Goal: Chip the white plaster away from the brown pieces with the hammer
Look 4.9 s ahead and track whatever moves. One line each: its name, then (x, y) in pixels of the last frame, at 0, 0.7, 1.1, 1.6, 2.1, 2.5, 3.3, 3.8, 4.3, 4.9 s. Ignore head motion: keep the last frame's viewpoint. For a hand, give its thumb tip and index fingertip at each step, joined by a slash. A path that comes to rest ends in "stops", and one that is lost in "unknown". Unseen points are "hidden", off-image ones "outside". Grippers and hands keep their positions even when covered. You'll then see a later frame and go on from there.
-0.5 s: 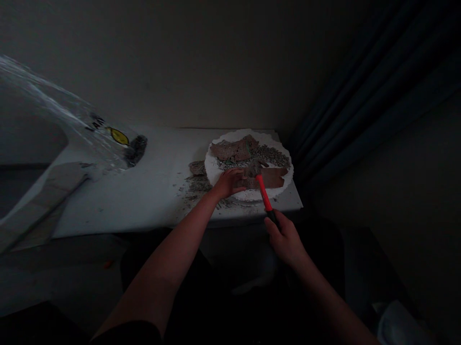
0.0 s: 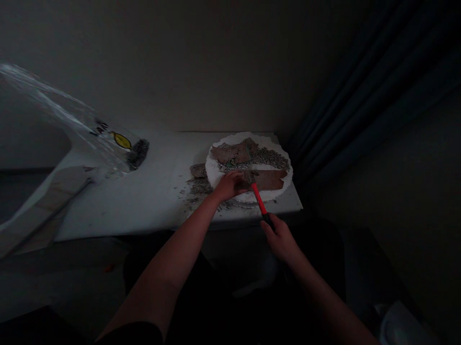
hammer with red and black handle: (262, 207) (266, 206) (267, 203) (264, 207) (262, 209) (263, 208) (263, 207) (280, 206) (277, 207) (275, 207)
left hand: (244, 191)/(245, 182) (245, 189)/(247, 186) (248, 187)/(247, 188) (249, 188)/(247, 190) (249, 190)/(246, 191) (248, 191)/(247, 186) (228, 174)/(232, 165) (213, 204)/(207, 203) (214, 207)/(212, 208) (215, 186)/(214, 185)
right hand: (263, 220)/(261, 222) (267, 223)/(264, 224) (267, 223)/(264, 223) (265, 222)/(262, 225) (263, 223)/(262, 226) (263, 223)/(262, 226) (262, 223)/(259, 220) (277, 219)/(274, 218) (275, 221)/(270, 221) (274, 221)/(269, 218)

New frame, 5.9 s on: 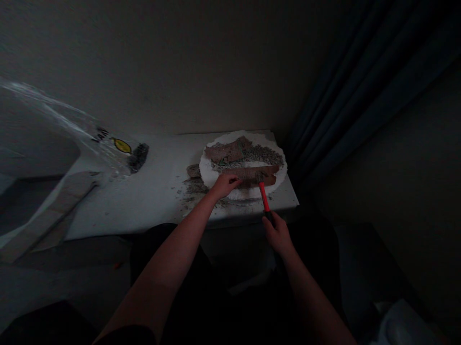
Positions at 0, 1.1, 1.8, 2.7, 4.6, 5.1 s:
hammer with red and black handle: (266, 203) (265, 203) (256, 202) (253, 207) hidden (264, 204)
left hand: (241, 181)/(238, 187) (242, 183)/(239, 188) (243, 185)/(241, 188) (233, 185)/(239, 176) (233, 181)/(233, 180) (244, 181)/(242, 185)
right hand: (264, 217)/(261, 216) (264, 216)/(262, 217) (256, 217)/(256, 221) (253, 221)/(252, 222) unknown

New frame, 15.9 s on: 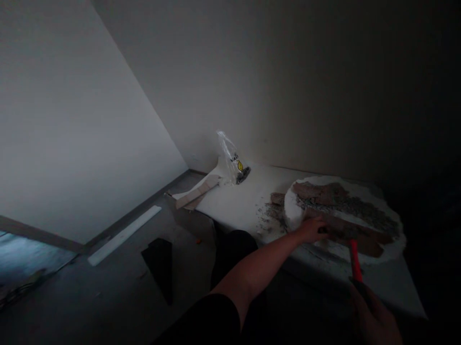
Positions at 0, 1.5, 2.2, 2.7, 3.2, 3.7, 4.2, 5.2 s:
hammer with red and black handle: (357, 269) (353, 269) (353, 267) (353, 268) (351, 268) (354, 267) (355, 266) (342, 265)
left hand: (330, 237)/(328, 233) (329, 237)/(326, 233) (334, 236)/(326, 234) (330, 231)/(325, 234) (332, 236)/(326, 233) (327, 234)/(324, 233) (329, 235)/(323, 232) (317, 227)/(327, 223)
right hand: (348, 286)/(346, 286) (347, 284)/(346, 283) (347, 284)/(344, 285) (346, 285)/(344, 285) (346, 285)/(344, 284) (347, 282)/(340, 282) (349, 283)/(341, 277) (338, 281)/(331, 279)

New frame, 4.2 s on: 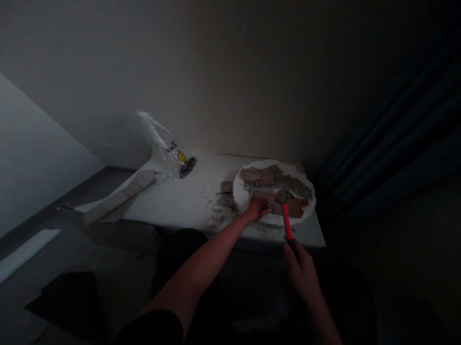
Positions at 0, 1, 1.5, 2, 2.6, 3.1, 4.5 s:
left hand: (272, 211)/(268, 210) (263, 207)/(270, 202) (232, 200)/(231, 196) (237, 213)/(235, 210) (259, 199)/(261, 198) (271, 206)/(270, 209) (272, 207)/(271, 209)

